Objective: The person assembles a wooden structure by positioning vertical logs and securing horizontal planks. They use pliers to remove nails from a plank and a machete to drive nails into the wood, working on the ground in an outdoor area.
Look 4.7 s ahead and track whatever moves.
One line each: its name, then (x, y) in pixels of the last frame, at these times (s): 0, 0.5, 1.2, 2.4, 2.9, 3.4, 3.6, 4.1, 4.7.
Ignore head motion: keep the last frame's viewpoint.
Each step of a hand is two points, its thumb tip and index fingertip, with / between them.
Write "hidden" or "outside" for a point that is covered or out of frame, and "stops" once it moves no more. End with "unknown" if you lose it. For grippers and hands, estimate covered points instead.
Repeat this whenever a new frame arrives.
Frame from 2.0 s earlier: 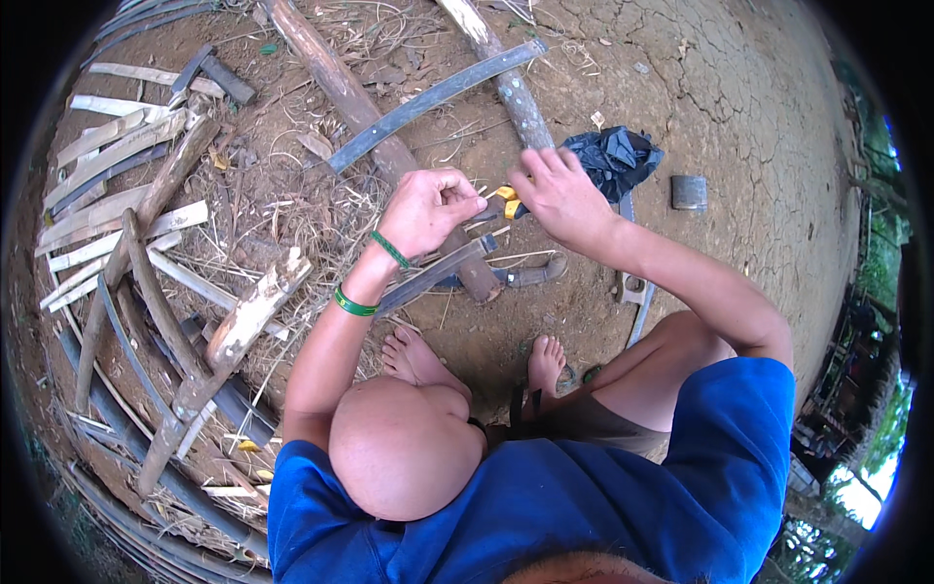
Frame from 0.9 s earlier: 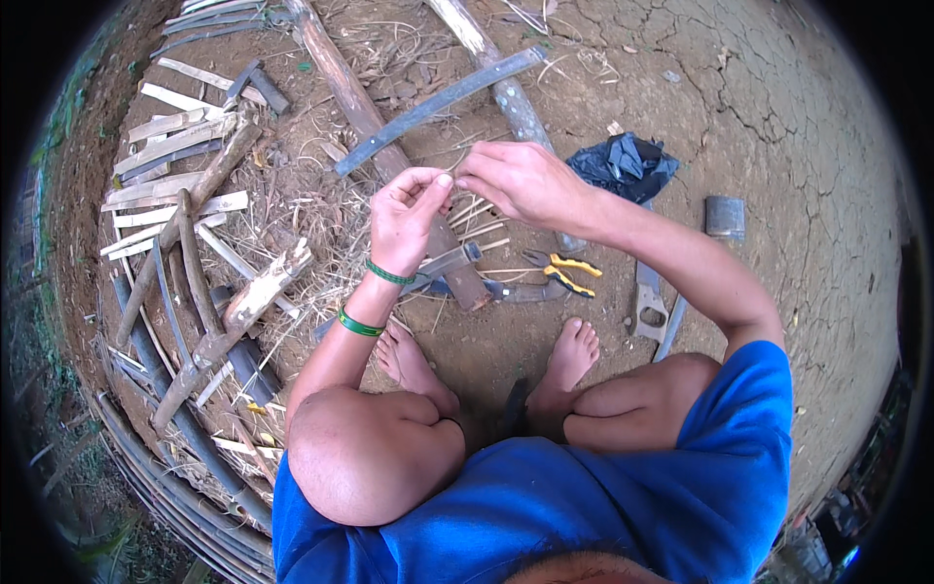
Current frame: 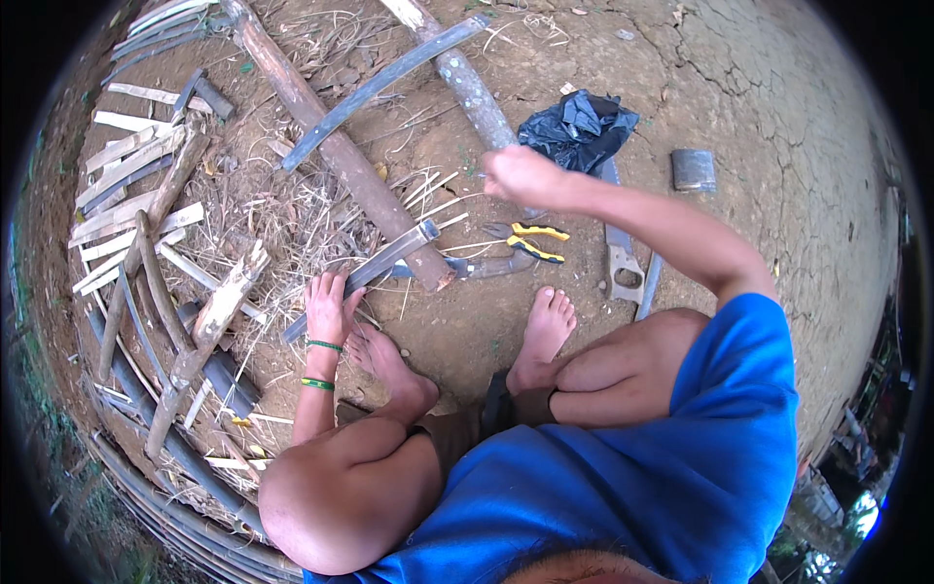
gray bamboo slat: (368, 272) (383, 165) (404, 101) (406, 102) (406, 102) (398, 100) (384, 107) stops
reddish-brown log: (334, 143) (334, 143) (334, 143) (314, 125) (313, 130) (322, 143) stops
gray log with peeled bark: (466, 85) (466, 85) (466, 85) (446, 62) stops
left hand: (364, 289)/(350, 269) (350, 222)/(335, 201) (346, 156)/(311, 152) (384, 184)/(304, 187) (384, 186)/(305, 188) (315, 167)/(306, 171) (297, 175)/(294, 178) (297, 176)/(290, 174) (300, 176)/(289, 170)
right hand: (488, 189)/(499, 181) (636, 180)/(654, 183) (490, 42)/(485, 34) (472, 132)/(487, 83) (474, 132)/(485, 83) (504, 46)/(511, 42) (494, 48)/(495, 47) (498, 45)/(497, 42) (503, 42)/(502, 40)

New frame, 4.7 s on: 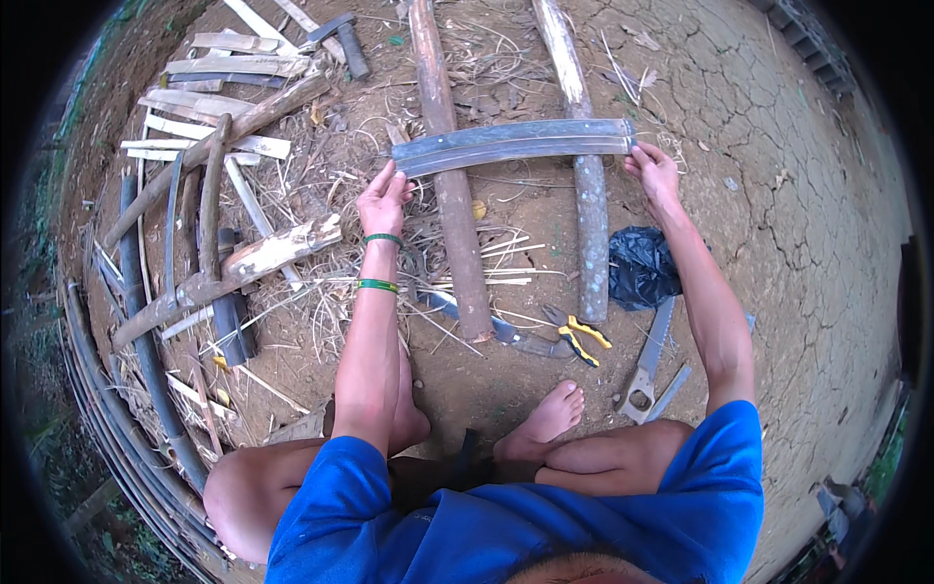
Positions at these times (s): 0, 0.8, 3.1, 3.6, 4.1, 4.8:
left hand: (402, 173)/(392, 161) (398, 174)/(390, 162) (465, 206)/(401, 186) (480, 236)/(429, 193) (480, 236)/(428, 192) (477, 228)/(416, 191)
right hand: (634, 147)/(632, 143) (629, 146)/(631, 137) (577, 217)/(612, 171) (577, 215)/(612, 168) (575, 216)/(611, 167) (581, 194)/(613, 173)

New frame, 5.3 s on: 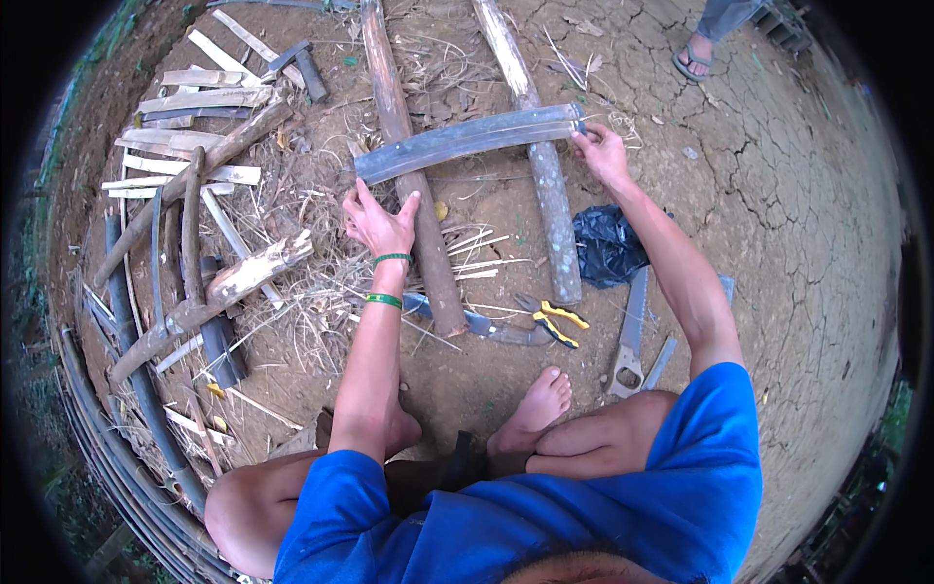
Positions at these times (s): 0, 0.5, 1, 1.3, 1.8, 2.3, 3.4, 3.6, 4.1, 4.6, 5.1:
reddish-brown log: (407, 166) (407, 166) (410, 178) (409, 176) (409, 173) (409, 170) (430, 137) stops
gray log with peeled bark: (540, 143) (540, 143) (540, 143) (542, 147) (543, 147) (542, 148) (551, 165) stops
left hand: (416, 198)/(356, 179) (415, 196)/(358, 178) (456, 228)/(385, 198) (456, 258)/(401, 214) (448, 260)/(400, 210) (449, 260)/(399, 211) (595, 308)/(602, 279) (589, 317)/(595, 285) (621, 256)/(623, 233) (424, 159)/(418, 150) (408, 225)/(407, 222)
right hand: (572, 133)/(576, 128) (573, 131)/(578, 128) (581, 129)/(600, 124) (541, 238)/(576, 183) (547, 243)/(575, 179) (545, 244)/(576, 179) (621, 252)/(611, 253) (609, 260)/(609, 259) (623, 243)/(617, 237) (625, 356)/(628, 348) (500, 354)/(497, 334)

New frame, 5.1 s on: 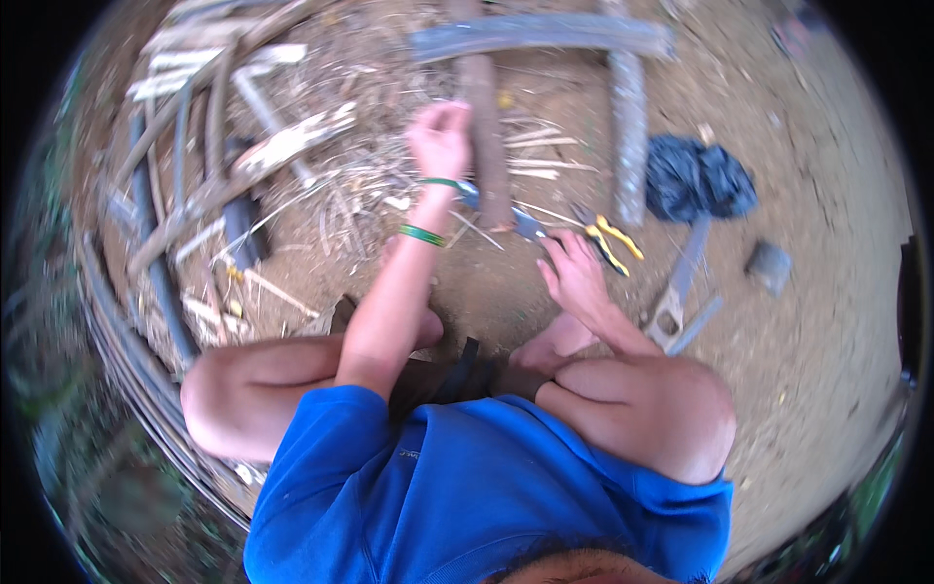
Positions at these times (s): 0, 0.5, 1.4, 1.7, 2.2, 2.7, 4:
left hand: (465, 108)/(463, 106) (283, 160)/(276, 157) (308, 330)/(313, 329) (309, 328)/(312, 327) (324, 329)/(319, 327) (315, 331)/(317, 334) (305, 265)/(305, 262)
right hand: (543, 264)/(544, 242) (531, 207)/(519, 191) (475, 230)/(461, 215) (493, 280)/(454, 247) (492, 311)/(461, 259) (427, 285)/(435, 258) outside

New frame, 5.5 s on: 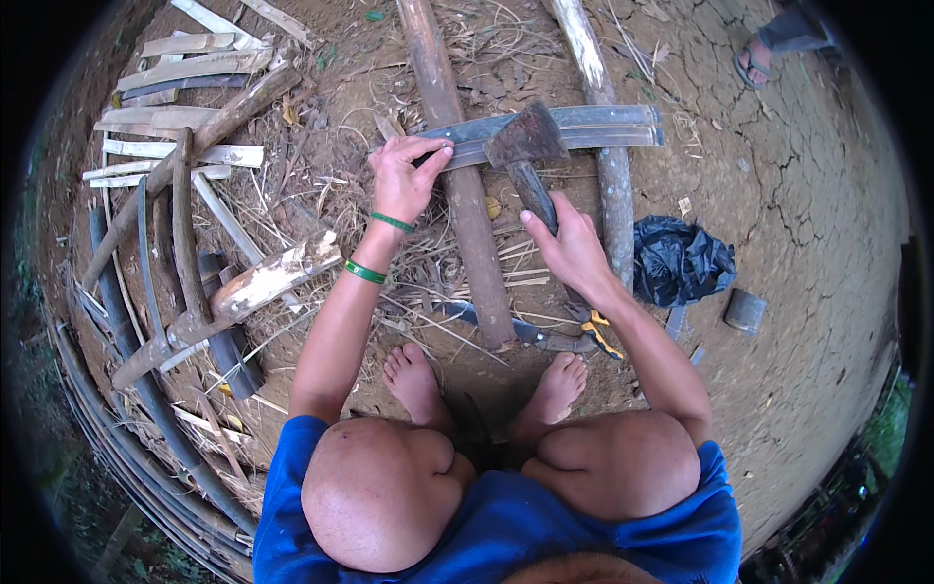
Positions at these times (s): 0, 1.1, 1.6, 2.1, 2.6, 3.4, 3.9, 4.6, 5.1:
gray bamboo slat: (575, 139) (575, 139) (575, 139) (575, 139) (575, 139) (539, 143) (487, 151) stops
blue-gray bamboo slat: (574, 118) (574, 118) (574, 118) (574, 118) (574, 118) (537, 122) (461, 134) (474, 129) (482, 129)
dark hatchet: (527, 166) (523, 168) (524, 169) (500, 157) (503, 160) (501, 163) (508, 147) (495, 122) (499, 103)
left hand: (448, 152)/(445, 142) (454, 159)/(453, 152) (452, 155)/(450, 150) (455, 158)/(451, 152) (457, 159)/(453, 153) (437, 150)/(432, 168) (437, 151)/(430, 158) stops
right hand: (529, 215)/(542, 209) (528, 216)/(545, 206) (531, 216)/(548, 198) (508, 207)/(523, 180) (501, 199)/(519, 171) (513, 215)/(528, 192) (518, 207)/(531, 178) (500, 186)/(517, 153) (494, 179)/(510, 147)

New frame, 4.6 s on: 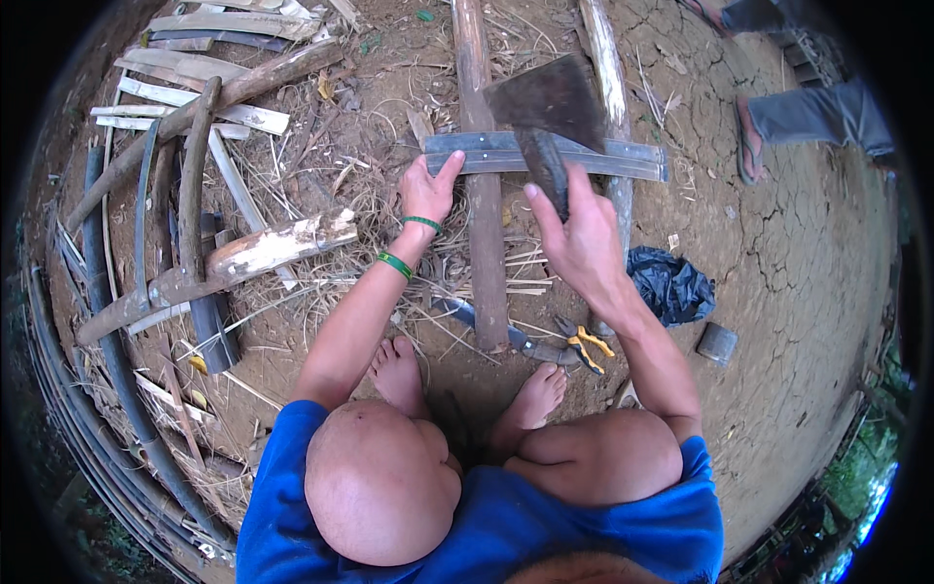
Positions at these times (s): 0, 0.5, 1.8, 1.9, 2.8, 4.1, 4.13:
gray bamboo slat: (511, 162) (517, 164) (526, 165) (529, 164) (541, 164) (499, 160) (503, 161)
blue-gray bamboo slat: (506, 142) (514, 143) (525, 144) (529, 143) (539, 146) (496, 141) (499, 142)
dark hatchet: (543, 137) (555, 121) (533, 229) (532, 219) (511, 169) (550, 175) (557, 167)
right hand: (535, 195)/(553, 169) (536, 186)/(553, 162) (528, 247)/(537, 225) (534, 235)/(545, 213) (517, 202)/(529, 181) (536, 221)/(550, 207) (539, 214)/(555, 199)

